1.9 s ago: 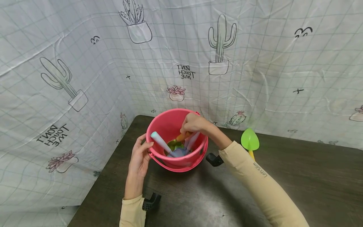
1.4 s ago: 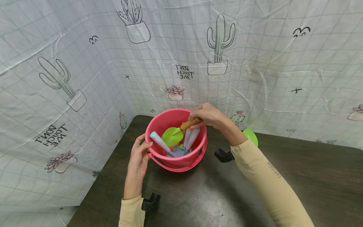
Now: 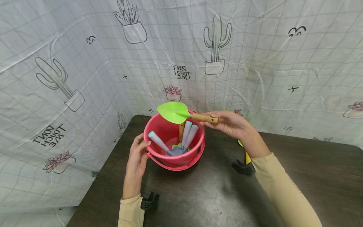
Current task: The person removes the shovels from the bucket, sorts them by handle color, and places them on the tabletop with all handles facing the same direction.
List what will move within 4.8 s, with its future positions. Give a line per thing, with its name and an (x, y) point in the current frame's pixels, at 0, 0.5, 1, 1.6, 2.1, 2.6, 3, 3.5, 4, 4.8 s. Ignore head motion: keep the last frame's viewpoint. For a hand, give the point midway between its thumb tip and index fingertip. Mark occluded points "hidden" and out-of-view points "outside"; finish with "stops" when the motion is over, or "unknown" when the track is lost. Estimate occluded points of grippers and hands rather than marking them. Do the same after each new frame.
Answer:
bright green shovel with wooden handle: (189, 116) (198, 112) (207, 110) (221, 113) (233, 116) (248, 120) (255, 126) (260, 131) (264, 134) (271, 141)
right hand: (210, 114) (214, 118) (219, 118) (231, 122) (243, 126) (256, 131) (262, 136) (269, 141) (273, 144) (280, 149)

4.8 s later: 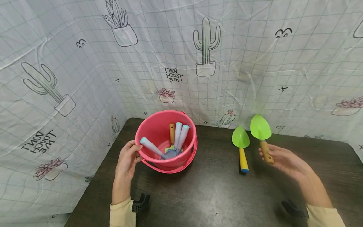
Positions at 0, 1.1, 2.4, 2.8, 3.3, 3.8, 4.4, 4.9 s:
bright green shovel with wooden handle: (263, 140) (267, 147) (265, 151) stops
right hand: (271, 148) (276, 154) (274, 157) (274, 160) (276, 161) stops

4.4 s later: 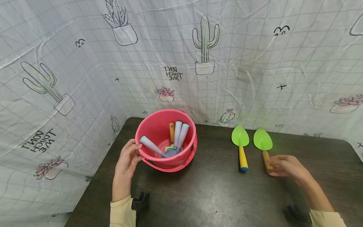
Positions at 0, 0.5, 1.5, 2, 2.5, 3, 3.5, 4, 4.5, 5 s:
right hand: (275, 160) (276, 159) (278, 156) (284, 151) (281, 150) (276, 143) (266, 139) (254, 132) (231, 119) (212, 117)

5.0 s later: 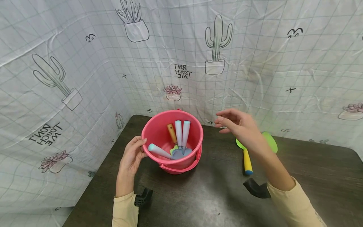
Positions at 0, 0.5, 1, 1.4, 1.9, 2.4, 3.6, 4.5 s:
right hand: (222, 117) (202, 120) (190, 122) (183, 122) (177, 123) (174, 124) (173, 134) (168, 137)

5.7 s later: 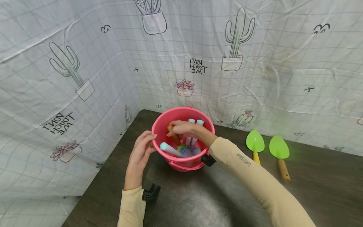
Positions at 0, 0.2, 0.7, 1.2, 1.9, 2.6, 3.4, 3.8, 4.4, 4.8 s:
pale green narrow shovel with wooden handle: (179, 144) (178, 144) (175, 139) (173, 134) (174, 138) (174, 146) (197, 128) (202, 123) (220, 115) (231, 116)
right hand: (174, 133) (177, 134) (175, 127) (177, 124) (183, 132) (183, 145) (206, 129) (213, 126) (229, 119) (238, 121)

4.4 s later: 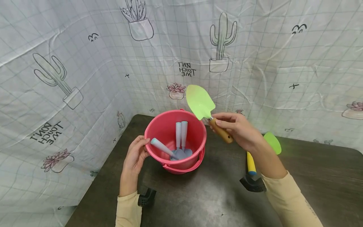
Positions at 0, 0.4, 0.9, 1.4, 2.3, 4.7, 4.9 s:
pale green narrow shovel with wooden handle: (209, 116) (220, 117) (232, 117) (248, 119) (270, 131) (297, 152) (297, 153)
right hand: (217, 120) (226, 122) (241, 123) (257, 127) (279, 138) (302, 157) (303, 159)

